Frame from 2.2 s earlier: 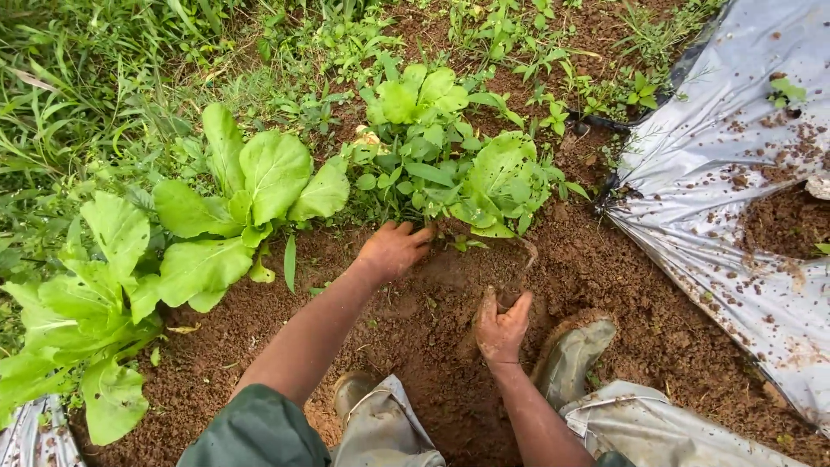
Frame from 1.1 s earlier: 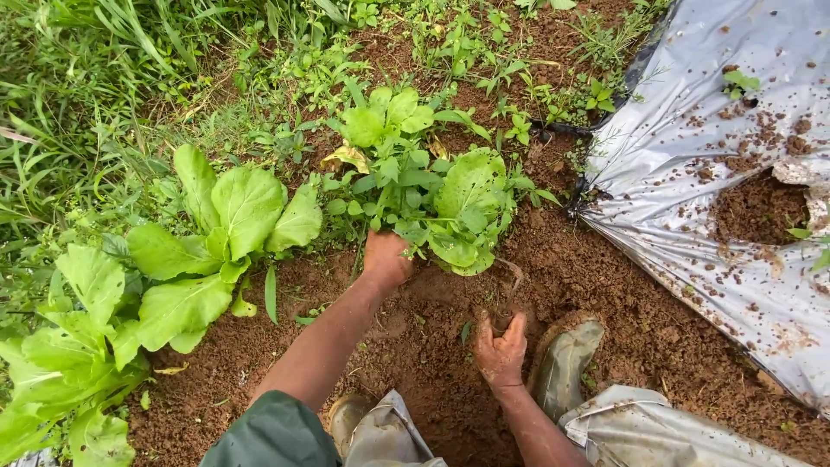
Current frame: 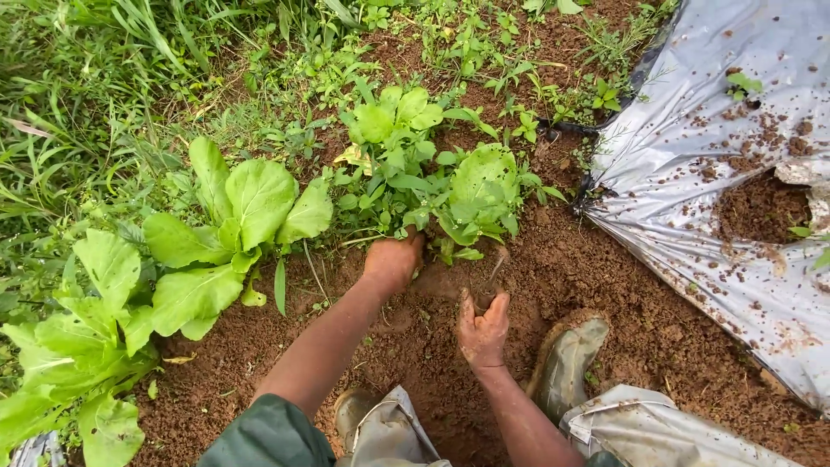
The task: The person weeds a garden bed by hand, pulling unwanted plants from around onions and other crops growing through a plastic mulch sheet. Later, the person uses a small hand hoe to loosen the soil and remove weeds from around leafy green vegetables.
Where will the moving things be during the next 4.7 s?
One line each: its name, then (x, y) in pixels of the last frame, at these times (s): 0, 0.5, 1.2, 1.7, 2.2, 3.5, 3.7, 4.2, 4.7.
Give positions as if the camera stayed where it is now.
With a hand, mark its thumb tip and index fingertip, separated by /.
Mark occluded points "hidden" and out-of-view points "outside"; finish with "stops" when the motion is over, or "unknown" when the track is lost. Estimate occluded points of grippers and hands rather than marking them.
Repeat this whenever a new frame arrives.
small hand hoe with wooden handle: (489, 285) (490, 286) (486, 309) (467, 320) (450, 334) (507, 160) (483, 175) (472, 178) (468, 173)
bunch of weeds with a yellowed leaf: (396, 195) (398, 193) (392, 185) (390, 194) (319, 201) (318, 214) stops
left hand: (408, 265)/(415, 245) (400, 256)/(397, 258) (379, 250)/(375, 239) (379, 246)/(393, 234) (362, 243)/(347, 258) (435, 239)/(417, 229) (432, 238)/(414, 232) (429, 241)/(409, 237) (401, 248)/(397, 248)
right hand: (471, 299)/(487, 288) (469, 303)/(486, 295) (470, 326)/(482, 319) (455, 346)/(465, 333) (442, 348)/(449, 337) (496, 168)/(503, 169) (474, 185)/(481, 183) (470, 187)/(476, 183) (466, 193)/(469, 188)

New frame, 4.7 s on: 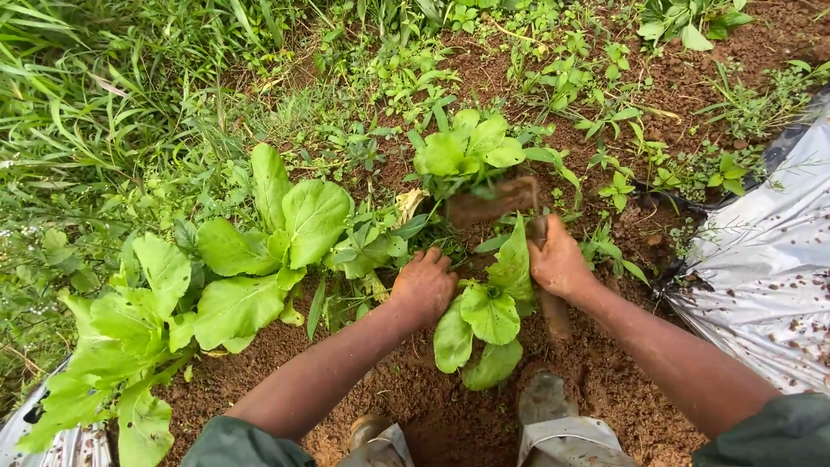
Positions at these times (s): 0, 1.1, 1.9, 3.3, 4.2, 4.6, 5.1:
small hand hoe with wooden handle: (537, 227) (560, 223) (631, 228) (553, 315) (450, 329) (445, 268) (482, 277)
left hand: (447, 290)/(442, 286) (402, 286)/(403, 284) (402, 297)/(416, 285) (410, 261)/(409, 253) (399, 271)/(401, 250) (407, 275)/(403, 260) (406, 271)/(403, 264)
right hand: (531, 248)/(535, 244) (548, 246)/(548, 237) (601, 245)/(621, 241) (527, 313)/(534, 311) (434, 344)/(456, 330) (427, 274)/(445, 268) (455, 289)/(469, 276)

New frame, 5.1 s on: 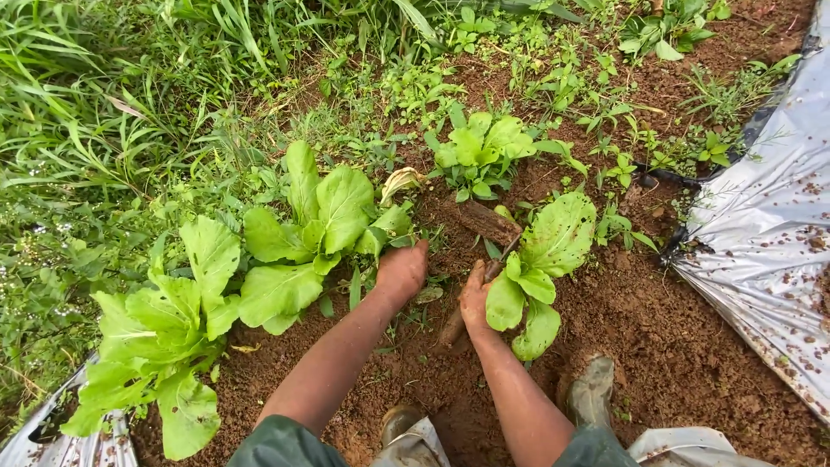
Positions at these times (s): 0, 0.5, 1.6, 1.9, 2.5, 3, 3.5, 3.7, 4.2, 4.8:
small hand hoe with wooden handle: (494, 269) (508, 273) (502, 286) (500, 285) (468, 273) (482, 278) (471, 295) (475, 281) (469, 296) (475, 315)
left hand: (423, 265)/(420, 259) (416, 262)/(418, 264) (419, 274)/(423, 272) (442, 290)/(446, 242) (425, 275)/(427, 275) (430, 281)/(429, 278) (427, 285)/(429, 282) (425, 288)/(429, 288) (411, 293)/(418, 292) (413, 297)/(413, 296)
right hand: (469, 281)/(482, 268) (513, 278)/(500, 275) (486, 285)/(492, 291) (488, 279)/(493, 290) (461, 268)/(478, 259) (455, 296)/(459, 296) (446, 311)/(453, 315) (444, 310)/(449, 312) (444, 303)/(457, 303) (449, 323)/(461, 323)

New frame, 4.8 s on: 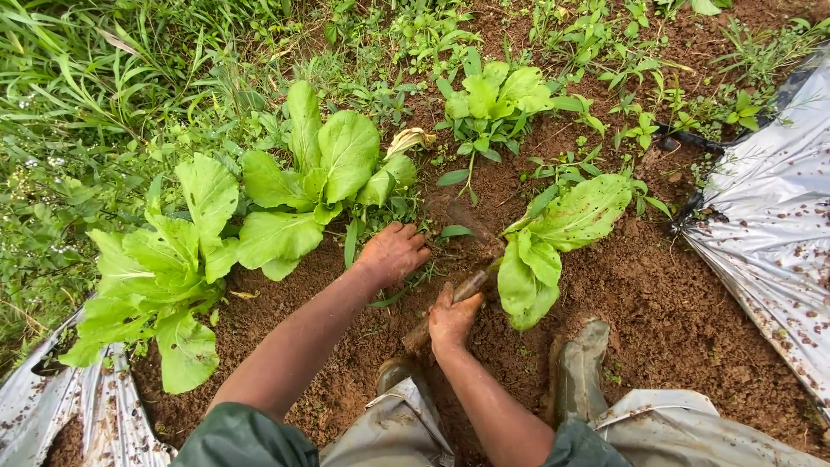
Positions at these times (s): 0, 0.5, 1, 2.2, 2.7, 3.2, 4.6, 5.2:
small hand hoe with wooden handle: (479, 279) (482, 310) (496, 315) (464, 277) (478, 198) (476, 189) (449, 197) (435, 206)
bunch of weeds with a yellowed leaf: (392, 192) (392, 192) (392, 192) (349, 262) (355, 261) (368, 288) stops
left hand: (417, 258)/(417, 257) (390, 284)/(401, 276) (398, 281)/(436, 266) (401, 288)/(381, 238) (412, 312)/(413, 268) (364, 217)/(356, 215) (330, 219)/(338, 213) (327, 217)/(337, 208)
right hand: (452, 286)/(464, 287) (477, 312)/(468, 324) (473, 313)/(481, 316) (446, 292)/(454, 285) (453, 208)/(470, 211) (455, 206)/(465, 201) (435, 216)/(446, 207) (418, 223)/(431, 216)

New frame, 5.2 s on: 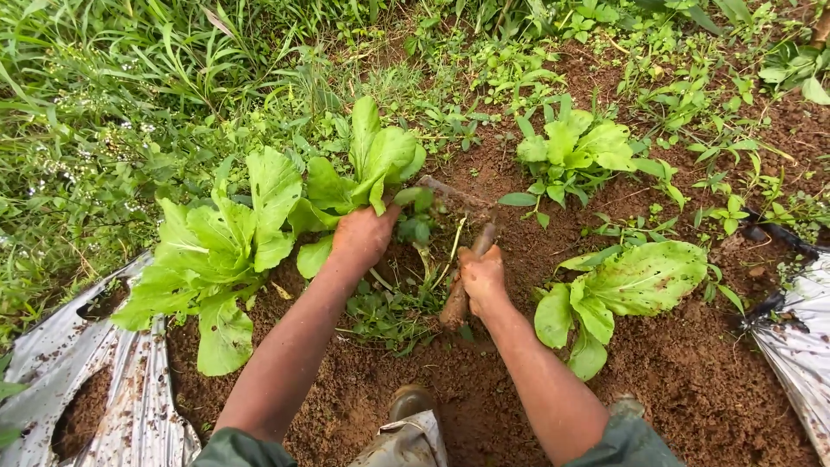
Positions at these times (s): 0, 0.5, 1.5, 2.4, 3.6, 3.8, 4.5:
small hand hoe with wooden handle: (486, 237) (488, 242) (515, 253) (531, 267) (513, 278) (481, 297) (473, 291)
bunch of weeds with a yellowed leaf: (399, 306) (399, 306) (399, 306) (404, 314) (421, 339) (420, 336) (413, 334)
left hand: (377, 225)/(387, 218) (373, 224)/(389, 219) (396, 240)/(403, 239) (423, 352)/(435, 316) (390, 370)/(432, 320) (395, 361)/(411, 341) (398, 356)/(410, 337)
right hand: (466, 252)/(478, 246) (469, 262)/(477, 255) (490, 268)/(498, 262) (504, 281)/(524, 269) (488, 293)/(508, 282) (468, 318)/(475, 313) (451, 307)/(465, 303)

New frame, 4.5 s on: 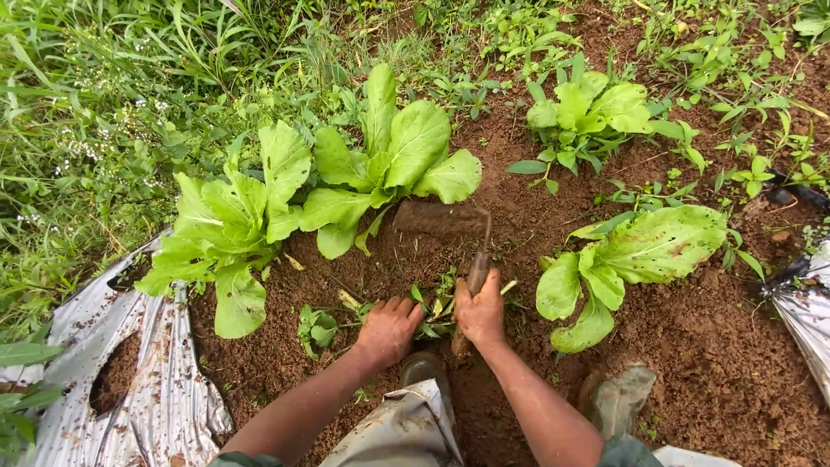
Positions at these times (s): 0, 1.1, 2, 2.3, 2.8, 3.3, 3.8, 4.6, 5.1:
small hand hoe with wooden handle: (480, 267) (525, 286) (549, 272) (549, 269) (543, 276) (545, 272) (544, 273) (544, 271) (540, 282)
bunch of weeds with a yellowed leaf: (421, 311) (419, 286) (440, 288) (379, 245) (426, 308) (426, 269) (448, 296) (450, 254) (446, 6)
left hand: (405, 331)/(418, 314) (375, 294)/(404, 250) (449, 294)/(467, 285) (397, 250)/(379, 221) (441, 316)/(473, 299) (441, 283)/(447, 248) (437, 306)/(464, 286) (472, 200)/(450, 206) (450, 323)/(473, 262)
right hand: (457, 283)/(471, 280) (502, 301)/(504, 301) (526, 278)/(533, 275) (524, 280)/(532, 276) (526, 281)/(529, 280) (525, 282)/(527, 281) (523, 284)/(529, 282) (520, 287)/(539, 279) (523, 285)/(539, 279)

